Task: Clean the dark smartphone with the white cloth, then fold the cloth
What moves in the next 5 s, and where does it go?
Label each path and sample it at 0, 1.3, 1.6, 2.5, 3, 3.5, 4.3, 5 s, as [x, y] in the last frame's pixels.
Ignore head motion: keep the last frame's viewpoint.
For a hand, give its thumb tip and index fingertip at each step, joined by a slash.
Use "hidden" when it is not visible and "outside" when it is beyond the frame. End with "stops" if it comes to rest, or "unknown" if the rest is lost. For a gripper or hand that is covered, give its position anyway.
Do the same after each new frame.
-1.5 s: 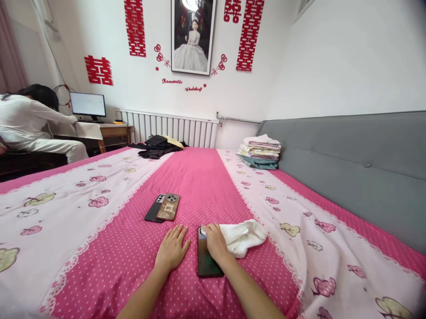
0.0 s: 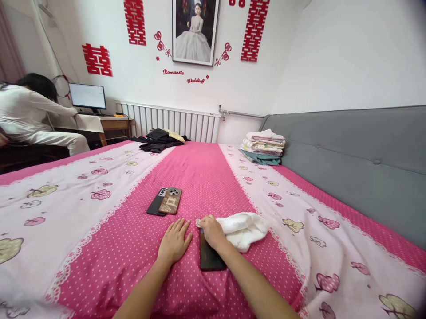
white cloth: [242, 229] [244, 231] [243, 236] [238, 242] [239, 241] [241, 235] [247, 227] [249, 229]
dark smartphone with iridescent back: [210, 251] [210, 251] [210, 251] [205, 242] [207, 244] stops
right hand: [200, 224]/[197, 227] [220, 249]/[211, 245] [222, 267]/[209, 263] [193, 273]/[187, 269] [208, 270]/[197, 267] [200, 240]/[191, 239] [206, 223]/[201, 218] [215, 230]/[211, 223]

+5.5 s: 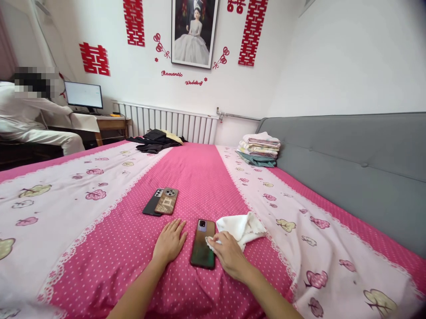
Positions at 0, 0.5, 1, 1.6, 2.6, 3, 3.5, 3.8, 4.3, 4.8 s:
white cloth: [241, 228] [237, 231] [238, 227] [237, 229] [236, 228] [236, 229] [235, 234] [235, 233] [235, 232] [238, 230]
right hand: [213, 246]/[205, 240] [215, 261]/[205, 258] [208, 240]/[203, 237] [210, 244]/[204, 242] [205, 236]/[201, 236] [206, 244]/[201, 246] [213, 268]/[202, 271] [214, 265]/[203, 264] [214, 258]/[207, 254] unknown

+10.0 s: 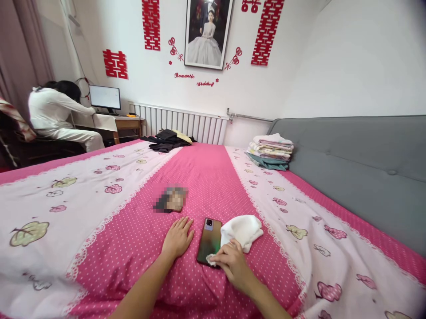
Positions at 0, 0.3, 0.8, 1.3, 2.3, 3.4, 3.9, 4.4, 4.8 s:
white cloth: [241, 232] [235, 235] [237, 232] [243, 227] [248, 226] [244, 231] [241, 232] [243, 230] [247, 226]
dark smartphone with iridescent back: [210, 241] [208, 241] [208, 231] [209, 233] [210, 232] stops
right hand: [216, 260]/[208, 261] [204, 267]/[198, 272] [197, 246]/[192, 244] [203, 226]/[201, 227] [213, 223]/[207, 218] [208, 234]/[201, 233] [214, 251]/[204, 245] [218, 227]/[217, 231] [222, 214]/[221, 219]

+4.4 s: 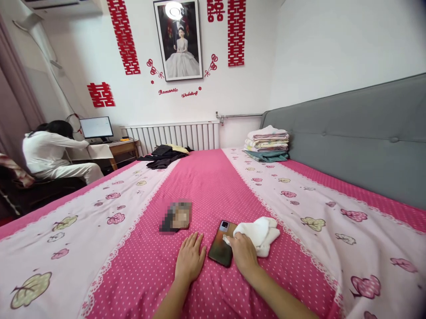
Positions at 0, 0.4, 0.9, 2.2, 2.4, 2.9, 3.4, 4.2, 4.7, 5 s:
white cloth: [258, 235] [261, 229] hidden [257, 245] [257, 246] [263, 247] [266, 240] [262, 244] [258, 254] [261, 254]
dark smartphone with iridescent back: [224, 243] [224, 243] hidden [221, 253] stops
left hand: [204, 246]/[203, 235] [205, 246]/[204, 235] [206, 246]/[204, 234] [203, 248]/[202, 236] [202, 250]/[202, 237] [208, 256]/[211, 242] [211, 259]/[215, 244] [210, 257]/[214, 247] [207, 258]/[211, 248] [210, 265]/[213, 248]
right hand: [231, 238]/[231, 241] [232, 222]/[233, 226] unknown

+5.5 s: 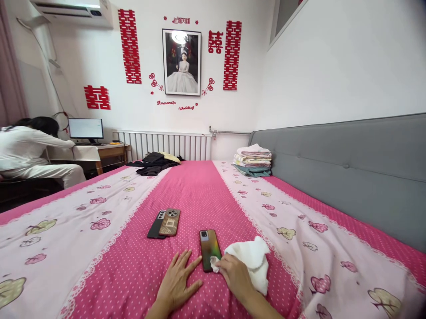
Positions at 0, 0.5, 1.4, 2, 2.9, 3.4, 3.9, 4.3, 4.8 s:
white cloth: [250, 260] [252, 261] [246, 244] [235, 230] [242, 253] [251, 253] [255, 254] [252, 248] [249, 248]
left hand: [199, 283]/[201, 257] [213, 271]/[205, 246] [211, 273]/[205, 248] [211, 275]/[203, 245] [205, 273]/[200, 245] [211, 274]/[205, 248] [211, 274]/[206, 248] [212, 276]/[206, 248] [212, 277]/[198, 245]
right hand: [222, 265]/[215, 267] [224, 256]/[219, 254] [214, 228]/[213, 233] [200, 233]/[198, 235] [202, 273]/[197, 276] [218, 267]/[214, 270] [217, 240]/[216, 245] [209, 229]/[208, 234] [202, 246]/[197, 247]

